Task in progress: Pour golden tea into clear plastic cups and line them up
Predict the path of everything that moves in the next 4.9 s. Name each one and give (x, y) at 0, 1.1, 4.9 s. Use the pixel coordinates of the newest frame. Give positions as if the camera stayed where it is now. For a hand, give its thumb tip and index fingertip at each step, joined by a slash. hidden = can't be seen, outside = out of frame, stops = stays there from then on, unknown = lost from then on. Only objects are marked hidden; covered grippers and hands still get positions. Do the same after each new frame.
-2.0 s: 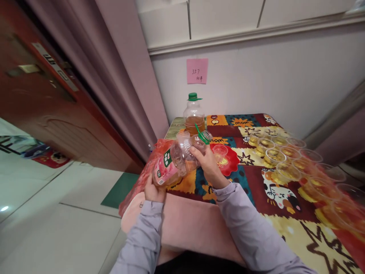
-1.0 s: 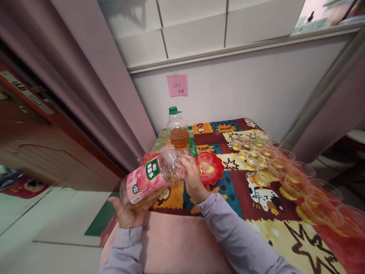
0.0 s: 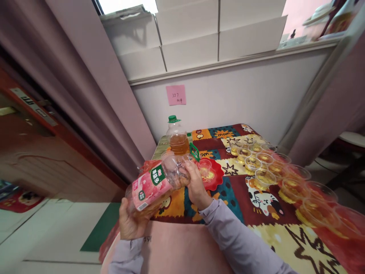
clear tea bottle with pink label: (159, 183) (161, 184) (167, 177)
left hand: (127, 197)/(139, 185) (133, 198)/(141, 186) (139, 179)/(148, 174)

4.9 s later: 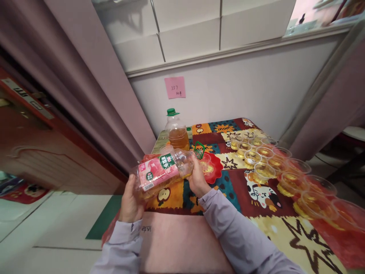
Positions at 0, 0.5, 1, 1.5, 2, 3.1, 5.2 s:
clear tea bottle with pink label: (165, 170) (165, 170) (165, 170) (165, 170) (165, 170) (165, 169) (155, 177)
left hand: (136, 173)/(146, 168) (137, 173)/(146, 168) (137, 172)/(146, 168) (137, 172)/(146, 166) (137, 171)/(146, 167) (136, 170)/(146, 165) (146, 193)/(140, 181)

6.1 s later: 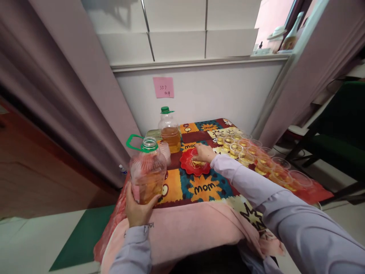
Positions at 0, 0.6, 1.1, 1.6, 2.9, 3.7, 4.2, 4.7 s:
clear tea bottle with pink label: (151, 171) (149, 171) (150, 170) (149, 170) (147, 177) (148, 176) stops
clear plastic cup: (197, 158) (217, 139) (255, 163) (254, 170) hidden hidden (258, 173) (258, 173)
clear plastic cup: hidden hidden hidden hidden (161, 152) (165, 136) (197, 159) (196, 160)
right hand: (193, 159)/(195, 149) (213, 146)/(215, 131) (253, 168)/(253, 151) (251, 173)/(252, 159) (165, 154)/(163, 153) (171, 137)/(171, 138) (200, 160)/(199, 160) (195, 162)/(200, 147)

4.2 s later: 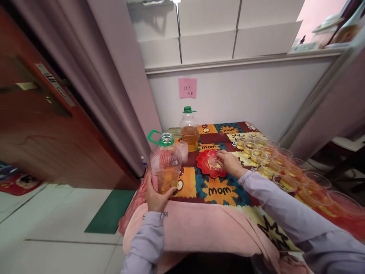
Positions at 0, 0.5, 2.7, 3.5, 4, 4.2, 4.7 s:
clear tea bottle with pink label: (166, 167) (167, 167) (176, 166) (177, 166) (176, 164) stops
left hand: (172, 186)/(150, 174) (173, 186)/(151, 173) (149, 175)/(159, 168) (142, 177)/(155, 166) (149, 177)/(156, 166) (150, 172)/(156, 164) (150, 167)/(156, 162)
right hand: (216, 161)/(216, 161) (212, 163)/(218, 148) (197, 151)/(195, 147) (199, 155)/(197, 150) (199, 155)/(196, 151) (200, 154)/(197, 151) (202, 154)/(199, 151)

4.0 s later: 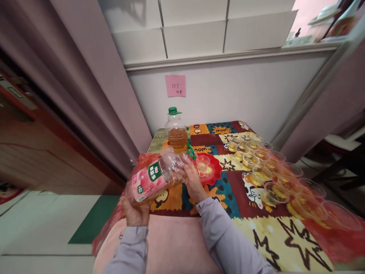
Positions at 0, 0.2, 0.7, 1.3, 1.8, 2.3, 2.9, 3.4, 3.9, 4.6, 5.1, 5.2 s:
clear tea bottle with pink label: (159, 176) (161, 175) (161, 173) (163, 172) (164, 172) stops
left hand: (124, 196)/(137, 178) (127, 189)/(137, 176) (126, 183)/(137, 174) (127, 181)/(141, 175) (128, 180)/(142, 174) (129, 178)/(142, 173) (130, 176)/(143, 173) (130, 175)/(143, 171) (131, 174)/(142, 172) stops
right hand: (185, 165)/(183, 158) (186, 164)/(185, 159) (188, 163)/(186, 158) (190, 162)/(186, 159) stops

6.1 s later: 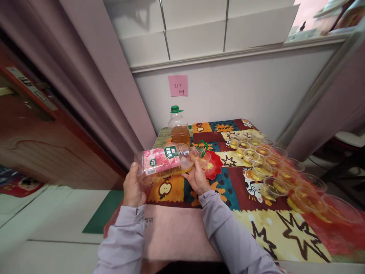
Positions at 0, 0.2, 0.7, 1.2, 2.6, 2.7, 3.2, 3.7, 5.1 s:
clear tea bottle with pink label: (168, 161) (168, 161) (166, 162) (164, 163) (160, 169) (158, 169) (157, 170) (158, 167) (158, 166)
clear plastic cup: (206, 161) (206, 161) (206, 161) (206, 161) (206, 161) (206, 161) (206, 161) (203, 160) (298, 203)
left hand: (138, 162)/(143, 163) (138, 163)/(143, 162) (135, 164)/(142, 164) (132, 163)/(139, 163) (142, 176)/(149, 169) (140, 177)/(148, 170) (137, 180)/(145, 172) stops
right hand: (195, 156)/(188, 153) (195, 156)/(188, 153) (193, 156)/(187, 153) (192, 157)/(185, 154) (164, 176)/(176, 151) (162, 182)/(174, 150) (207, 164)/(208, 145) (200, 158)/(201, 150) (287, 204)/(300, 191)

